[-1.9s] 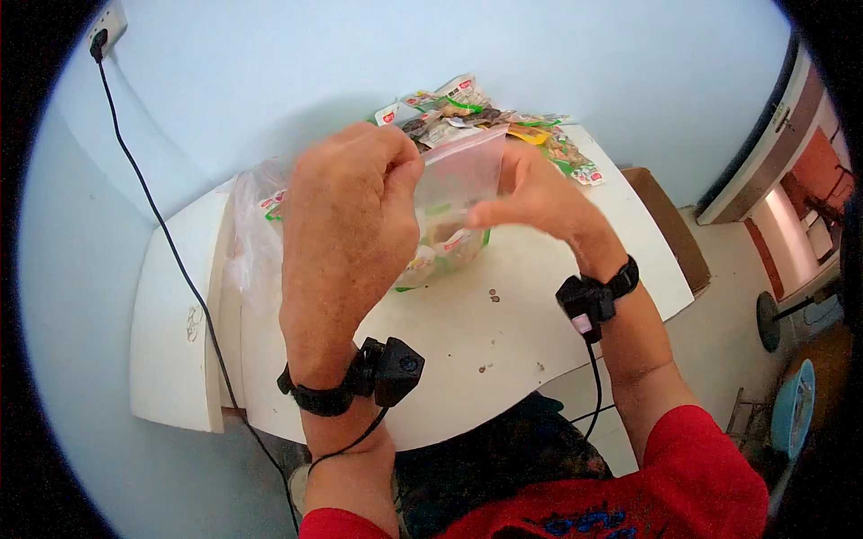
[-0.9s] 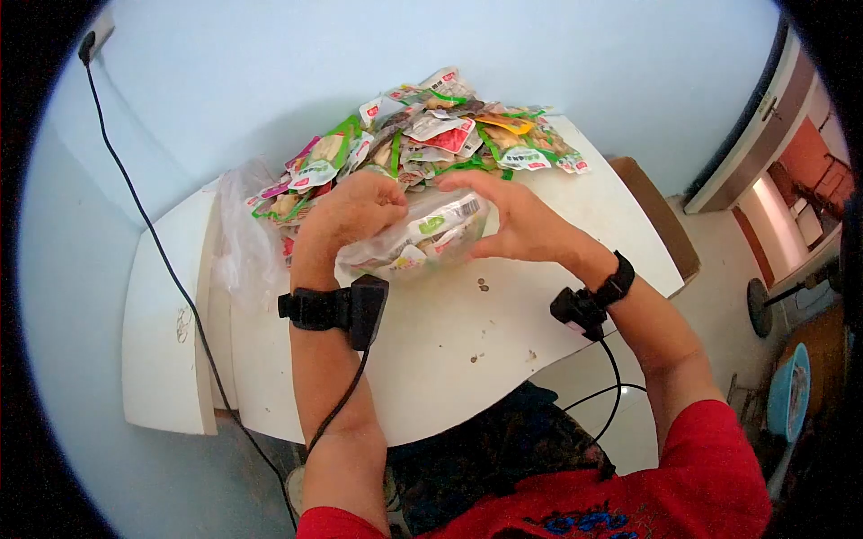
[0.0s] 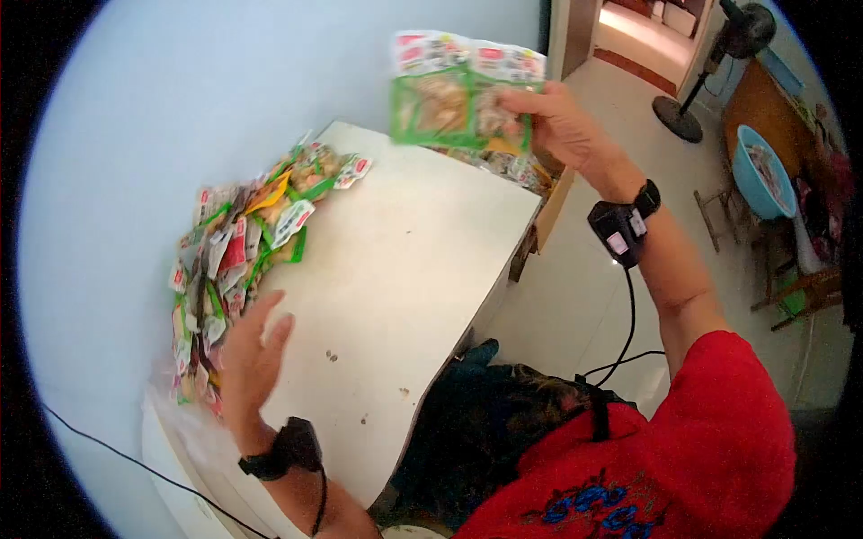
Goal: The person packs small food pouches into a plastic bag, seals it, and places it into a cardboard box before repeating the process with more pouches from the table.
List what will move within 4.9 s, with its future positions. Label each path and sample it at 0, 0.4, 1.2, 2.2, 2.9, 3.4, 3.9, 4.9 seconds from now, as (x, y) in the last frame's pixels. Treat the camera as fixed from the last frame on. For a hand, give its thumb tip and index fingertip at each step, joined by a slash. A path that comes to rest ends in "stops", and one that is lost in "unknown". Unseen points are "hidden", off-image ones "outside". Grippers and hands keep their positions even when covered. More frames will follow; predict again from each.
clear zip bag filled with snack pouches: (465, 94) (558, 134) (509, 187) (505, 164) hidden hidden hidden hidden
left hand: (284, 324)/(276, 300) (381, 326)/(344, 272) (405, 323)/(351, 271) (404, 328)/(347, 274) (399, 328)/(344, 278) (333, 373)/(331, 332) (291, 385)/(291, 351) (278, 373)/(276, 346)
right hand: (503, 95)/(489, 97) (579, 131)/(571, 131) (529, 173)/(535, 171) (512, 211)/(510, 202) (535, 185)/(528, 179) (230, 315)/(243, 302) (207, 439)/(198, 450) (191, 436)/(186, 443)

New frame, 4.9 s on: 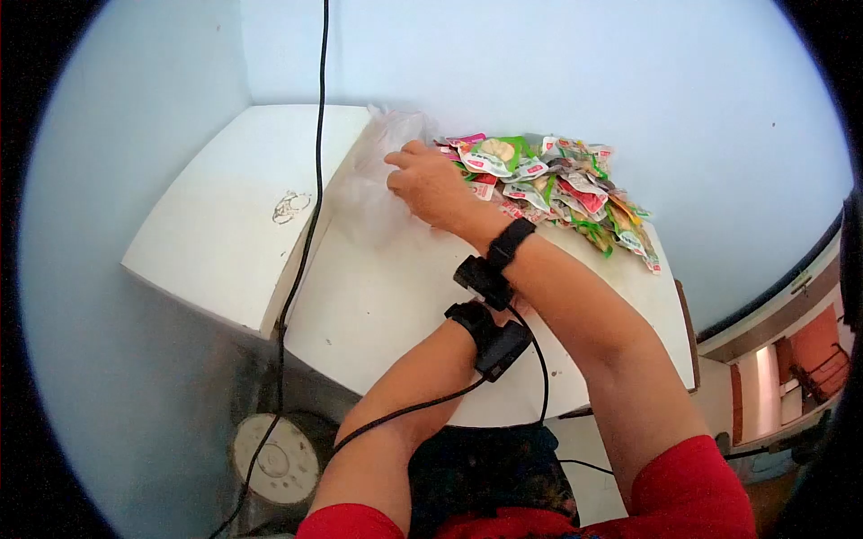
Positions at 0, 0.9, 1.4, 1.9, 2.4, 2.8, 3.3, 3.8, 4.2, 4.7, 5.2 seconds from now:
clear zip bag with red seal line: (384, 175) (587, 238) (581, 220) (570, 212) (545, 250) (549, 250) (569, 245) (558, 237) (536, 253) (514, 254) (520, 257)
empty clear zip bag: (382, 182) (580, 240) (558, 222) (536, 211) (507, 254) (507, 253) (529, 244) (408, 185) (412, 212) (367, 179) (367, 179)
left hand: (562, 286)/(570, 274) (543, 211)/(573, 228) (564, 225)/(565, 223) (513, 185)/(519, 183) (514, 197)/(520, 195) (516, 202)/(522, 201) (535, 223)/(532, 235) (539, 192)/(530, 210) (602, 291)/(584, 296) (571, 273)/(551, 281) (568, 258)/(551, 267)
right hand: (403, 188)/(391, 182) (629, 229)/(614, 210) (631, 222)/(611, 217) (658, 224)/(640, 225) (625, 232)/(616, 239) (635, 228)/(626, 233) (646, 223)/(637, 231) (634, 220)/(625, 229) (609, 239)/(598, 255) (575, 254)/(572, 262) (582, 251)/(582, 248)

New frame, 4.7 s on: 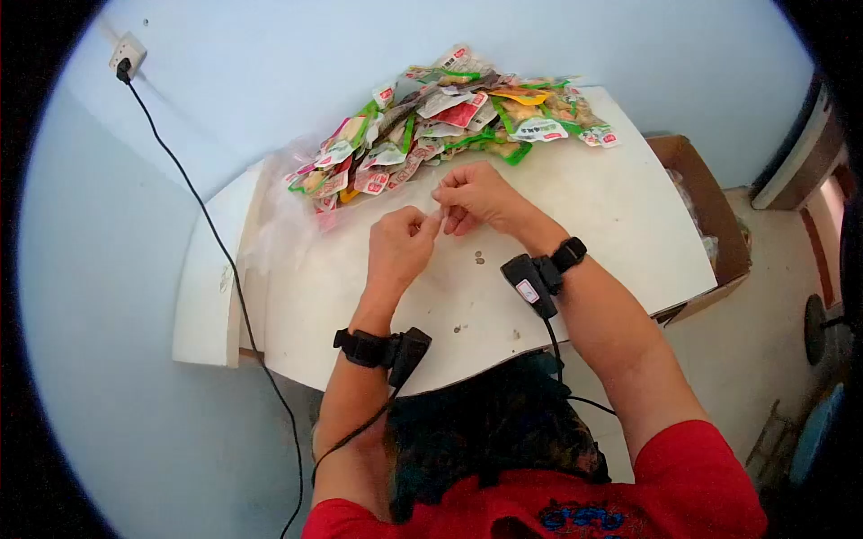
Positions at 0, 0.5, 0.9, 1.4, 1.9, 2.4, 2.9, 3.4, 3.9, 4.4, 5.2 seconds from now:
clear zip bag with red seal line: (384, 222) (380, 223) (366, 234) (362, 237) (369, 224) (366, 225) (360, 241) (358, 236) (374, 240) (369, 239) (369, 247)
green-edged pouch of pale chunks: (494, 146) (494, 146) (494, 146) (494, 146) (494, 146) (494, 146) (494, 146) (494, 146) (494, 146) (481, 149) (463, 221)
left hand: (436, 216)/(424, 233) (420, 204)/(406, 224) (411, 206)/(399, 211) (439, 226)/(430, 202) (450, 232)/(438, 222) (443, 230)/(430, 207) (439, 236)/(419, 205) (412, 228)/(402, 198) (425, 242)/(417, 201) (420, 237)/(409, 192) (420, 238)/(409, 192)
right hand: (435, 193)/(440, 202) (423, 192)/(427, 187) (427, 215)/(407, 180) (422, 196)/(406, 181) (433, 150)/(391, 190) (425, 155)/(386, 198) (433, 150)/(395, 194) (433, 162)/(416, 203) (510, 157)/(504, 140) (503, 138)/(504, 136) (467, 201)/(472, 165)

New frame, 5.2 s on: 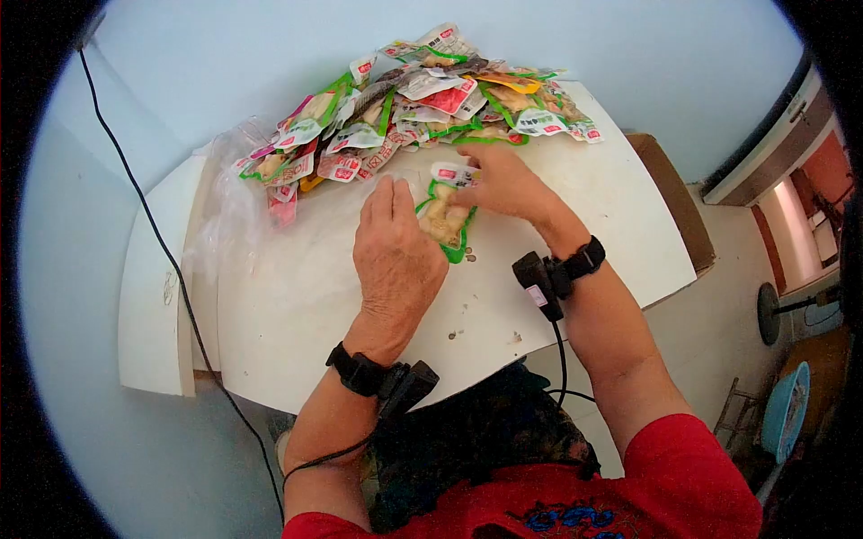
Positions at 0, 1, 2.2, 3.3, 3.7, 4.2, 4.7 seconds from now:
green-edged pouch of pale chunks: (446, 213) (467, 192) (361, 252) (343, 274) stops
green-edged pouch with barcode: (526, 112) (526, 112) (526, 112) (526, 112) (520, 111) (539, 117) (484, 180)
left hand: (411, 232)/(400, 178) (414, 233)/(383, 168) (437, 247)/(403, 172) (439, 250)/(412, 166) (440, 251)/(416, 172) (436, 247)/(412, 168) (428, 244)/(400, 169)
right hand: (455, 191)/(459, 152) (494, 167)/(479, 153) (399, 220)/(393, 207) (417, 217)/(408, 221) (533, 123)/(558, 128) (560, 110)/(561, 106) (518, 156)/(499, 138)

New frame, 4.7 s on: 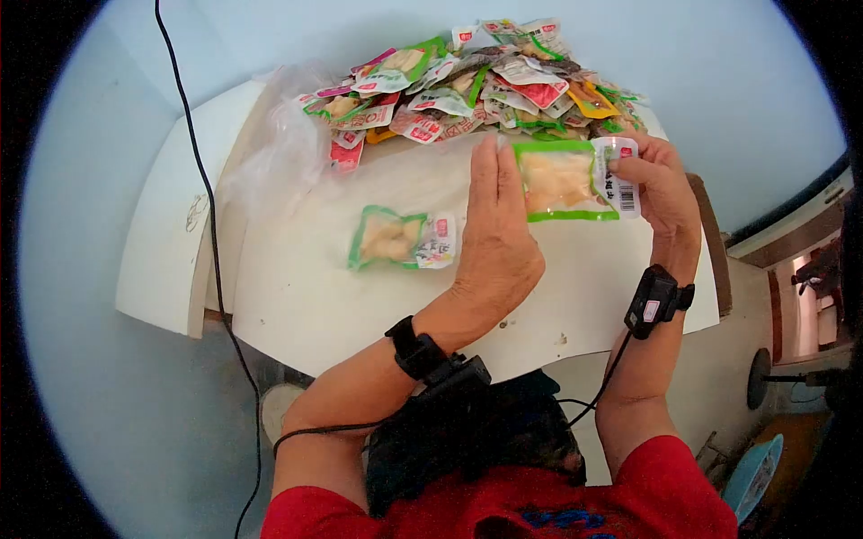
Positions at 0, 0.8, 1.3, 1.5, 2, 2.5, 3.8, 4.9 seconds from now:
clear zip bag with red seal line: (411, 209) (420, 206) (424, 207) (432, 201) (434, 205) (425, 208) (422, 210) (421, 200)
green-edged pouch with barcode: (574, 179) (431, 185) (426, 184) (425, 186) (364, 183) stops
yellow-edged snack pouch: (591, 100) (591, 100) (591, 100) (591, 100) (591, 100) (588, 100) (544, 212) (431, 181)
left hand: (508, 228)/(503, 145) (523, 229)/(517, 147) (528, 230)/(526, 153) (530, 234)/(531, 155) (515, 235)/(518, 153) (517, 235)/(518, 160) (526, 229)/(522, 155) (529, 223)/(521, 151)
right hand: (612, 166)/(596, 144) (493, 182)/(476, 180) (487, 180)/(480, 181) (491, 178)/(481, 176) (499, 174)/(486, 170) (603, 97)/(591, 94) (579, 220)/(558, 197) (498, 169)/(482, 183)

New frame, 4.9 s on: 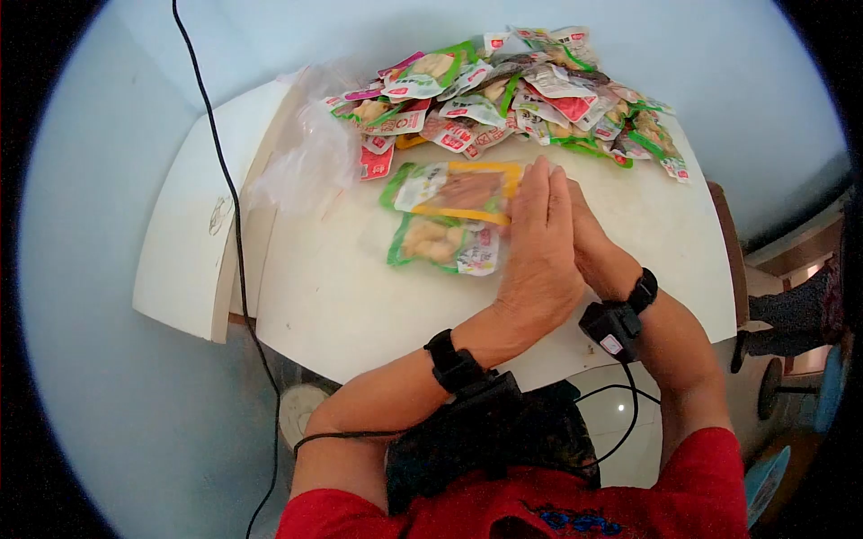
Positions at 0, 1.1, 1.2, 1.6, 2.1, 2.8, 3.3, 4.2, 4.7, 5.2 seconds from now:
red and white snack pouch: (568, 105) (568, 105) (568, 105) (568, 105) (568, 105) (568, 105) (576, 105) (522, 215) (468, 233) (453, 240)
left hand: (560, 239)/(557, 168) (555, 245)/(545, 176) (555, 245)/(544, 174) (554, 245)/(544, 175) (552, 245)/(547, 174) (548, 246)/(550, 172) (547, 247)/(549, 173) (571, 241)/(552, 170) (600, 234)/(552, 171) (601, 234)/(558, 174)

